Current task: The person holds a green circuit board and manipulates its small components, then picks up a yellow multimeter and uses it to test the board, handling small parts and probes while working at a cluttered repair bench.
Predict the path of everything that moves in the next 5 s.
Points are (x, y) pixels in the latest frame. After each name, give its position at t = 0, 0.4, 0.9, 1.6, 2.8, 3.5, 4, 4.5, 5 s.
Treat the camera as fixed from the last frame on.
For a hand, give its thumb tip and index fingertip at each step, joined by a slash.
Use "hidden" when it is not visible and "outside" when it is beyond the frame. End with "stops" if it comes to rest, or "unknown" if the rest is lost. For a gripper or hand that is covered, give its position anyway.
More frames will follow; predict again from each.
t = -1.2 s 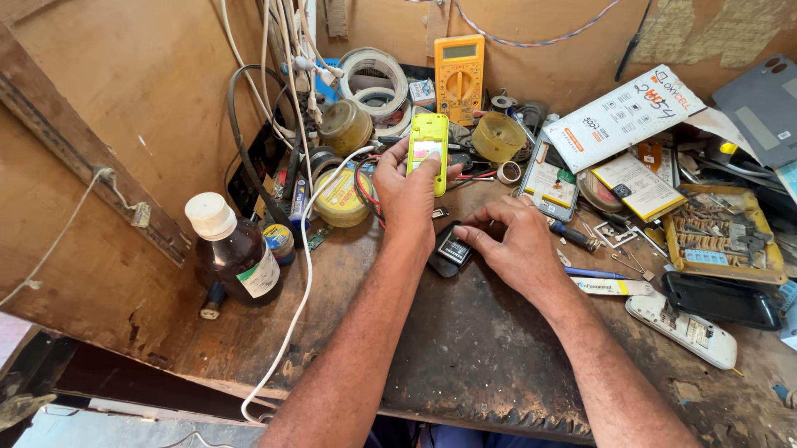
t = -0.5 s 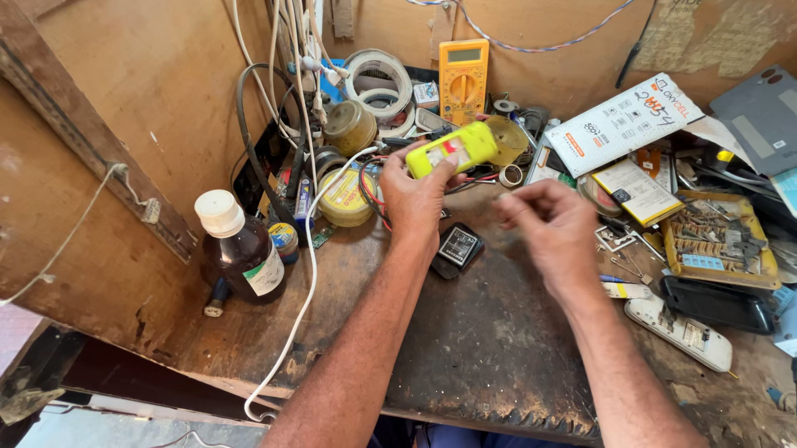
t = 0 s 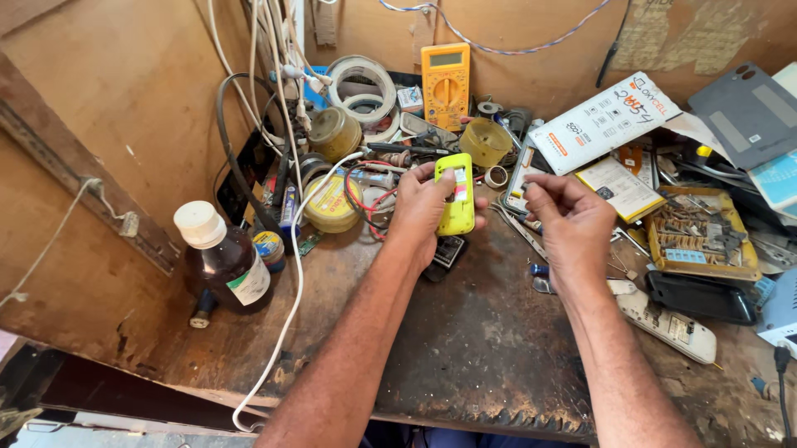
yellow-green mobile phone: (455, 194) (468, 188) (466, 187) (473, 185) (472, 182) (463, 179) (483, 185) (494, 186) (486, 173)
tiny black memory card: (524, 188) (506, 191) (491, 204) (489, 204) (490, 201) (483, 198) (486, 206) (487, 208) (490, 198)
left hand: (453, 175)/(442, 165) (471, 193)/(469, 166) (468, 194)/(464, 166) (474, 195)/(469, 165) (477, 190)/(465, 163) (466, 187)/(457, 159) (476, 183)/(476, 162) (479, 190)/(484, 163) (478, 182)/(475, 153)
right hand: (530, 188)/(530, 179) (513, 197)/(510, 191) (499, 205)/(499, 204) (497, 202)/(498, 207) (499, 196)/(499, 201) (495, 201)/(493, 198) (499, 204)/(493, 209) (498, 209)/(493, 210) (506, 199)/(502, 203)

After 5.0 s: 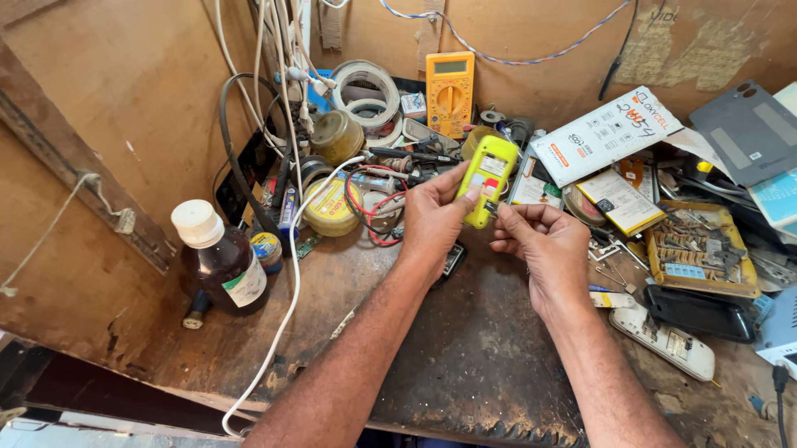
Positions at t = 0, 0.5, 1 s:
yellow-green mobile phone: (487, 182) (492, 188) (507, 189)
left hand: (479, 190)/(476, 161) (476, 187)/(481, 172) (475, 169)/(492, 166)
right hand: (506, 208)/(502, 212) (481, 226)/(488, 198) (508, 208)/(514, 195)

